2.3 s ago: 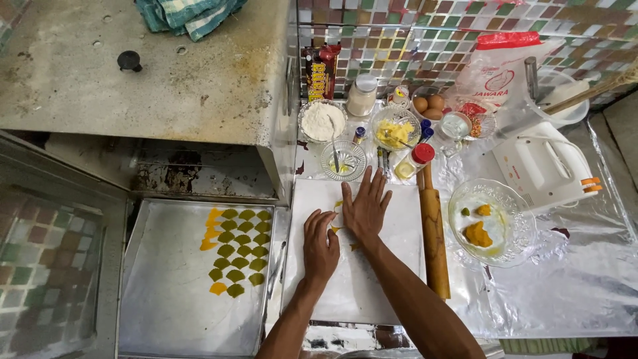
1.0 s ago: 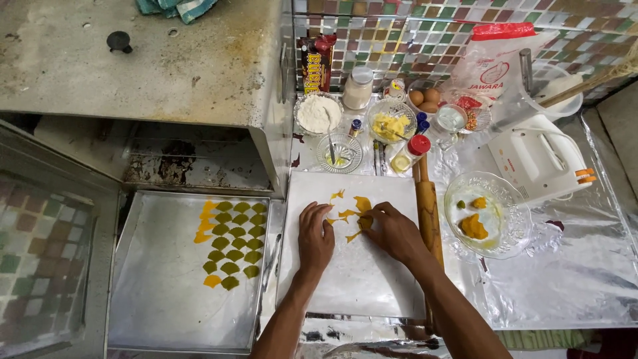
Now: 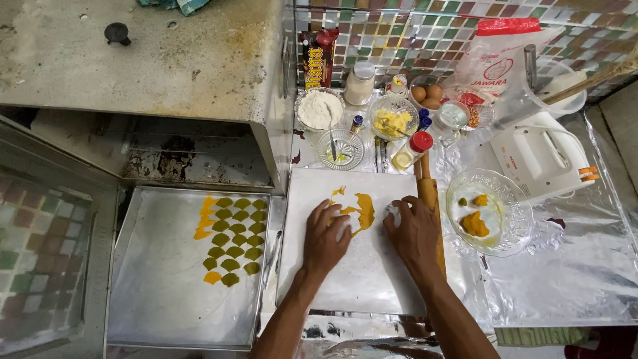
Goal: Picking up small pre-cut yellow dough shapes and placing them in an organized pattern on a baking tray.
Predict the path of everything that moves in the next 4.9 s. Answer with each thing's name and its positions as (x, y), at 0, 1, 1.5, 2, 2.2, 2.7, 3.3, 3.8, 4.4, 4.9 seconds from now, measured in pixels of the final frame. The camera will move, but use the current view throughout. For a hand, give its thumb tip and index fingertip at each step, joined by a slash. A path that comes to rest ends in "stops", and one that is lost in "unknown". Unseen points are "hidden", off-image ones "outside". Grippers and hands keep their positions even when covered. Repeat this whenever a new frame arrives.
yellow fan-shaped dough piece: (366, 219) (366, 219) (366, 219) (366, 219) (366, 219) (367, 215) (376, 217) (355, 223) (360, 228) (288, 220)
left hand: (346, 224)/(348, 217) (356, 230)/(354, 225) (349, 226)/(350, 222) (347, 226)/(349, 221) (347, 225)/(349, 221) (347, 225)/(349, 222) (344, 224)/(348, 217) (355, 225)/(356, 217) (356, 228)/(359, 221) (284, 223)/(284, 217)
right hand: (394, 215)/(395, 205) (370, 234)/(362, 225) (375, 232)/(378, 233) (381, 225)/(383, 217) (368, 227)/(371, 221) (366, 224)/(369, 221) (386, 219)/(382, 220) (377, 227)/(373, 221) (368, 233)/(368, 228) (388, 220)/(387, 215)

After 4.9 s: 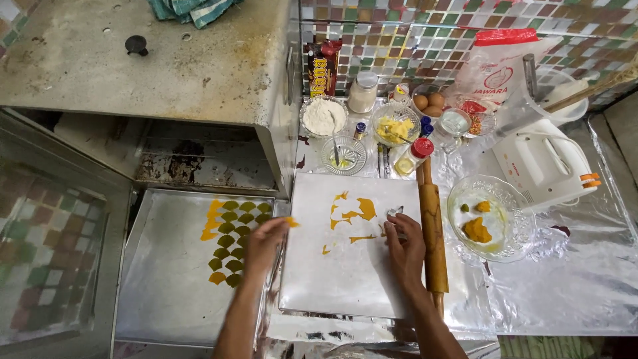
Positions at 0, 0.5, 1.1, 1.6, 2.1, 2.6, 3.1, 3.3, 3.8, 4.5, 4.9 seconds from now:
small metal cookie cutter: (395, 211) (395, 211) (395, 211) (395, 211) (395, 211) (396, 210) (371, 203) (367, 204) stops
yellow fan-shaped dough piece: (291, 221) (210, 237) (205, 246) stops
left hand: (287, 225)/(287, 219) (205, 244)/(205, 237) (198, 251)/(198, 248) (194, 249)/(195, 243) (264, 228)/(266, 218) (341, 210)/(344, 205) (337, 210)/(340, 205) stops
right hand: (388, 223)/(388, 218) (385, 226)/(382, 222) (386, 225)/(383, 223) (385, 226)/(383, 222) (404, 220)/(410, 209) (396, 221)/(397, 218) (376, 216)/(375, 214) (372, 216)/(371, 211) (374, 215)/(367, 202) (365, 211)/(372, 203) (367, 215)/(375, 202)

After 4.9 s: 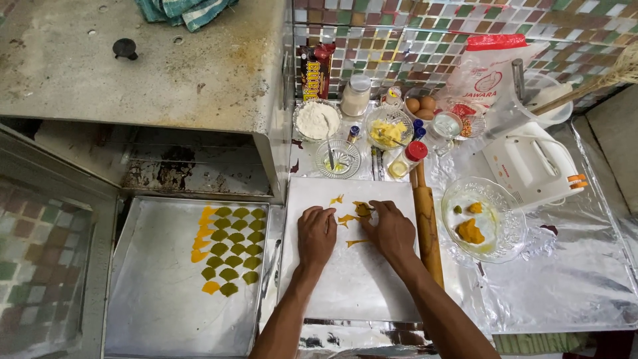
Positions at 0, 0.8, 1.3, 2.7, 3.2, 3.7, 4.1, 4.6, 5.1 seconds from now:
small metal cookie cutter: (363, 210) (364, 211) (364, 211) (364, 211) (364, 211) (364, 211) (363, 208) (388, 201) (391, 198)
right hand: (363, 219)/(370, 206) (380, 209)/(379, 205) (379, 164)/(377, 156) (340, 169)/(366, 160) (353, 164)/(375, 162) (369, 197)/(369, 187) (368, 219)/(365, 205) (383, 204)/(381, 193) (360, 206)/(357, 201)

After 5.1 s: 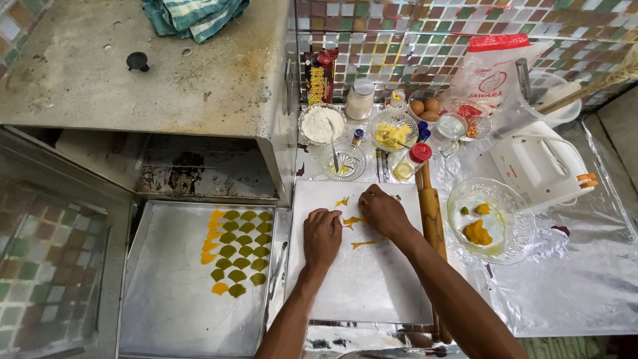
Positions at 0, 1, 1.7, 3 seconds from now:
right hand: (365, 208)/(362, 203) (373, 209)/(371, 206) (375, 229)/(367, 222) (380, 216)/(380, 215)

